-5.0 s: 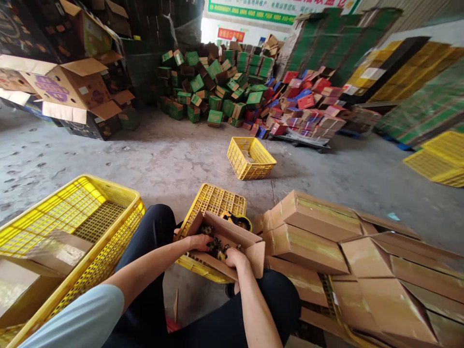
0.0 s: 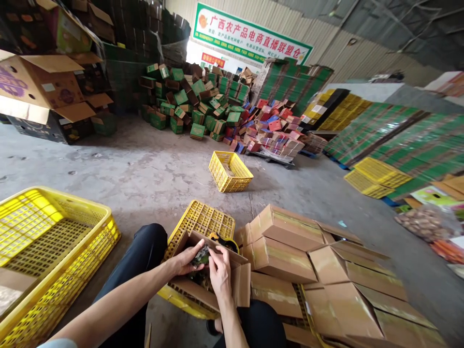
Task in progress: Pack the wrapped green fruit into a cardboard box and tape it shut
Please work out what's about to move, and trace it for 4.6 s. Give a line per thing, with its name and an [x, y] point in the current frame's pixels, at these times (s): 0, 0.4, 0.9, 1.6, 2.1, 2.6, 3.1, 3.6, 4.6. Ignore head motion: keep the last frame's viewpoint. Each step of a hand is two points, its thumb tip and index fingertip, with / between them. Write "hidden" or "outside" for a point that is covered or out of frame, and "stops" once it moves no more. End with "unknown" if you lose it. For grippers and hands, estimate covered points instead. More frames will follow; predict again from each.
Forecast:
plastic-wrapped green fruit: [202, 256] [206, 262] [206, 258] [207, 254] [205, 254] [214, 249] [212, 254] [211, 257] [207, 261]
left hand: [206, 239]/[208, 251] [209, 250]/[212, 261] [210, 256]/[211, 252] [208, 247]/[210, 247] [212, 260]/[209, 250] [208, 247]/[212, 246] [207, 243]/[212, 247] [208, 249]/[208, 248] [208, 253]/[208, 248]
right hand: [213, 256]/[208, 248] [220, 253]/[219, 250] [218, 251]/[218, 249] [213, 251]/[215, 245] [212, 252]/[214, 246] [221, 250]/[223, 244] unknown

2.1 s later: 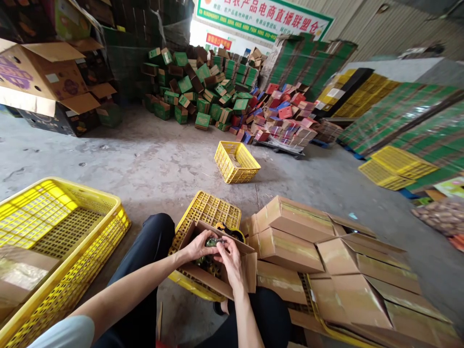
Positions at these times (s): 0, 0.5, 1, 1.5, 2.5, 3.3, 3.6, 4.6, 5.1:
plastic-wrapped green fruit: [212, 244] [222, 239] [220, 244] [219, 247] [215, 251] [216, 244] [218, 246] stops
left hand: [220, 250]/[217, 240] [216, 238]/[220, 236] [214, 234]/[219, 237] [215, 240]/[216, 238] [216, 243]/[215, 238] [216, 233]/[217, 237] [219, 238]/[218, 240] [220, 239]/[219, 237] [219, 233]/[218, 238]

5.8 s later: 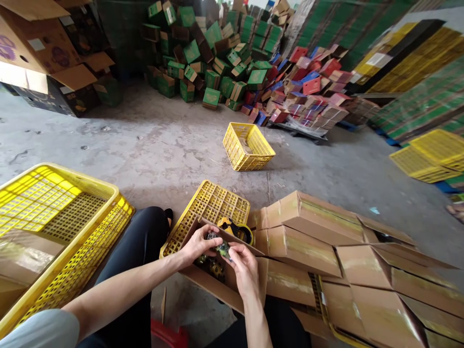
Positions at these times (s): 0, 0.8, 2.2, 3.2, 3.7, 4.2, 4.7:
plastic-wrapped green fruit: [223, 249] [227, 240] [203, 255] [201, 255] [202, 258] hidden hidden
yellow tape dispenser: [237, 231] [232, 229] [223, 277] hidden [227, 283] [225, 285] [224, 290]
left hand: [223, 239]/[220, 234] [221, 229]/[220, 231] [218, 246]/[217, 246] [212, 251]/[222, 243] [213, 254]/[218, 249] [217, 247]/[220, 250] [215, 245]/[217, 245]
right hand: [231, 248]/[231, 249] [230, 237]/[233, 217] [218, 279]/[222, 262] unknown

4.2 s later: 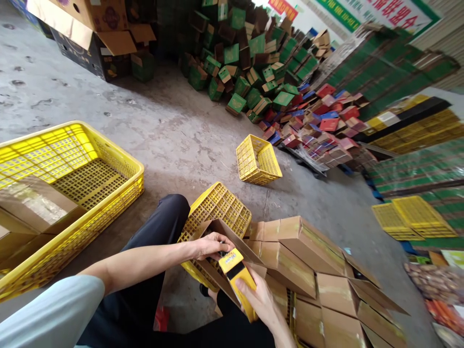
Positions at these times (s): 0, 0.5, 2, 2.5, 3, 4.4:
yellow tape dispenser: [239, 282] [240, 286] [238, 294] [237, 294] [243, 300] [237, 303]
left hand: [237, 249]/[234, 251] [234, 246]/[233, 246] [237, 249]/[235, 247] [236, 256]/[231, 248] [238, 257]/[234, 249] [235, 239]/[234, 232]
right hand: [236, 276]/[237, 261] [239, 270]/[234, 266] [246, 273]/[239, 284] [241, 274]/[234, 275] [246, 277]/[240, 272] [253, 275]/[241, 299]

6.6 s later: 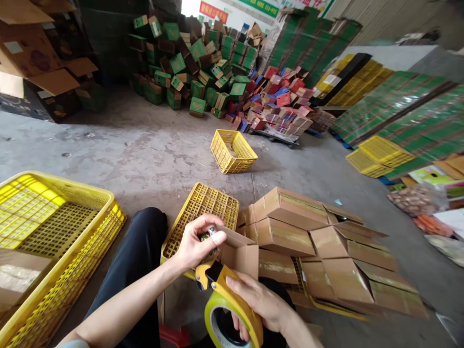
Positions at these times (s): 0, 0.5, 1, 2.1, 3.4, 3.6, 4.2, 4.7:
plastic-wrapped green fruit: [209, 237] [179, 189] [211, 218] [225, 253] [231, 258] [234, 256] [231, 261] [229, 262]
yellow tape dispenser: [230, 309] [243, 289] [226, 210] [226, 215] stops
left hand: [224, 234]/[221, 227] [160, 139]/[178, 140] [206, 199]/[208, 195] [224, 247]/[222, 241] [230, 252]/[230, 249] [235, 271]/[235, 245] [235, 258]/[233, 251] [209, 233]/[207, 222]
right hand: [226, 274]/[217, 279] [246, 265]/[236, 263] [221, 215]/[220, 201] [236, 260]/[234, 244] [245, 264]/[238, 252] [250, 259]/[239, 253] [243, 255]/[238, 245] [251, 257]/[245, 248]

